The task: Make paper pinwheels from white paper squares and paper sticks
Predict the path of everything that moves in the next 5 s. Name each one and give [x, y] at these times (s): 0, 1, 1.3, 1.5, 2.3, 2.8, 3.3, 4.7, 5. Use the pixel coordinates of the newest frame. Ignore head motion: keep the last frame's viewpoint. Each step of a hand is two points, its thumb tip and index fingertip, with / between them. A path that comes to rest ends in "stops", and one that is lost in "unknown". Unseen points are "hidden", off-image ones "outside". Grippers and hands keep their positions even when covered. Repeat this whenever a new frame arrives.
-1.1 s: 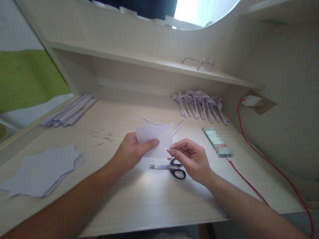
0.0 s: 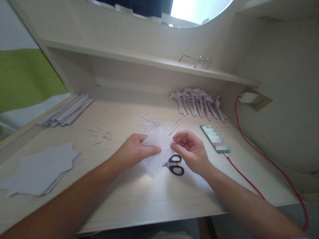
creased white paper square: [157, 150] [153, 137] [154, 138] [154, 138] [156, 138] [159, 131] [160, 138] [155, 139] [155, 140]
left hand: [162, 150]/[158, 152] [158, 139]/[159, 139] [159, 141]/[160, 140] [159, 141]/[160, 140] [159, 141]/[159, 142] [156, 135]/[155, 137] [161, 138]/[161, 141] [159, 141]/[159, 139] [159, 141]/[158, 140]
right hand: [171, 144]/[175, 141] [171, 152]/[168, 150] [171, 153]/[168, 152] [170, 152]/[168, 152] [169, 149]/[171, 148] [166, 152]/[168, 150] [174, 142]/[182, 139] [170, 151]/[171, 150] [171, 149]/[172, 149]

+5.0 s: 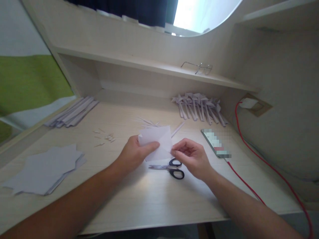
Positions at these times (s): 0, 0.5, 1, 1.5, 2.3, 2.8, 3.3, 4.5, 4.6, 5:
creased white paper square: [156, 143] [156, 142] [157, 141] [162, 150] [155, 139] [156, 140] [156, 141] [156, 143] [154, 141] [149, 135]
left hand: [161, 144]/[159, 143] [160, 145]/[159, 144] [159, 142]/[157, 144] [164, 151]/[159, 154] [159, 141]/[158, 141] [160, 143]/[159, 142] [161, 143]/[159, 143] [161, 146]/[160, 144] [159, 143]/[158, 141] [154, 136]/[152, 133]
right hand: [171, 152]/[173, 152] [171, 152]/[172, 151] [170, 153]/[172, 152] [174, 150]/[176, 144] [171, 158]/[167, 153] [171, 154]/[168, 154] [171, 152]/[171, 151] [172, 151]/[175, 147] [173, 152]/[176, 151] [178, 172]/[175, 168]

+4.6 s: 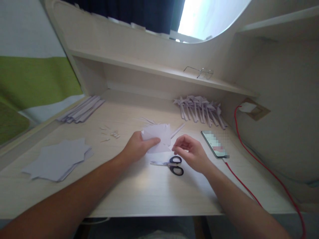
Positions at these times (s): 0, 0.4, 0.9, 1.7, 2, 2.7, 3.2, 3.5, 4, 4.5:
creased white paper square: [157, 138] [152, 133] [146, 126] [144, 124] [144, 125] [145, 126] [161, 157] [161, 139] [160, 137] [154, 133]
black-handled scissors: [169, 164] [169, 166] [171, 159] [176, 147] [176, 146] [181, 144] [182, 142] [188, 136] [184, 139] [179, 139]
left hand: [161, 140]/[160, 139] [157, 134]/[155, 131] [151, 126]/[150, 121] [148, 125]/[147, 120] [148, 126]/[147, 120] [149, 127]/[147, 122] [161, 158]/[161, 158] [160, 136]/[162, 137] [164, 139]/[164, 139] [158, 134]/[157, 133]
right hand: [173, 149]/[176, 148] [177, 169]/[175, 165] [178, 164]/[178, 162] [173, 156]/[181, 154] [173, 156]/[180, 154] [175, 153]/[184, 150] [174, 151]/[180, 147] [176, 141]/[183, 141] [171, 146]/[179, 144] [169, 147]/[175, 146]

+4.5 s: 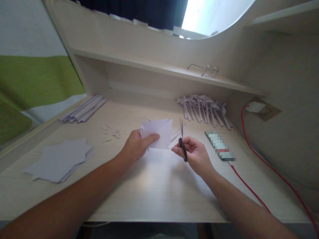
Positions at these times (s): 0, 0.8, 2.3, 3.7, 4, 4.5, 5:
creased white paper square: [157, 134] [146, 124] [167, 139] [147, 125] stops
black-handled scissors: [182, 141] [174, 152] [197, 134] [173, 152] stops
left hand: [161, 135]/[159, 135] [151, 126]/[149, 125] [166, 144]/[167, 138] [151, 126]/[149, 124] stops
right hand: [172, 150]/[178, 148] [169, 162]/[177, 162] [183, 140]/[188, 139] [168, 162]/[173, 163] stops

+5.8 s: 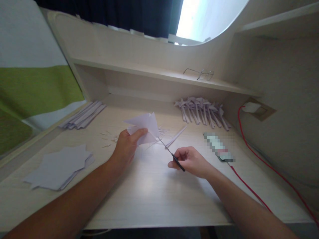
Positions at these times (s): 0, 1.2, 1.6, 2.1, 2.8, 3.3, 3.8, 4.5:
creased white paper square: [145, 129] [164, 141] [161, 141] [149, 131] [142, 127] [143, 129] stops
black-handled scissors: [172, 155] [192, 139] [185, 144] [178, 148] [175, 151] [173, 155] stops
left hand: [149, 130]/[147, 129] [168, 147]/[168, 147] [167, 146]/[164, 144] [153, 133]/[150, 131] [147, 127]/[145, 124] [148, 129]/[147, 126] stops
right hand: [168, 167]/[177, 167] [179, 145]/[184, 144] [175, 151]/[178, 150] [170, 158]/[172, 159] [171, 161]/[173, 164] [170, 166]/[175, 169] [170, 165]/[176, 170] [169, 166]/[180, 171]

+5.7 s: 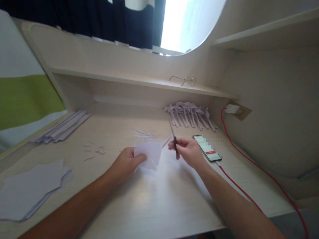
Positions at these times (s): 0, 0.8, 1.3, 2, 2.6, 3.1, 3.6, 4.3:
creased white paper square: [148, 156] [148, 165] [145, 157] [150, 161] [151, 162] [141, 176] [88, 186] [14, 206]
black-handled scissors: [175, 140] [158, 144] [186, 119] [171, 146] [176, 150] [170, 155] [124, 165] [124, 165]
left hand: [149, 156]/[148, 162] [149, 159]/[149, 163] [148, 151]/[146, 156] [150, 152]/[148, 161] [149, 156]/[148, 161] [139, 170]/[140, 176] [88, 180]/[89, 190] [13, 197]/[23, 207]
right hand: [169, 143]/[170, 146] [163, 153]/[163, 153] [183, 135]/[184, 137] [180, 160]/[184, 162] [185, 155]/[187, 155] [183, 157]/[190, 161] [150, 147]/[153, 151] [94, 159]/[94, 157]

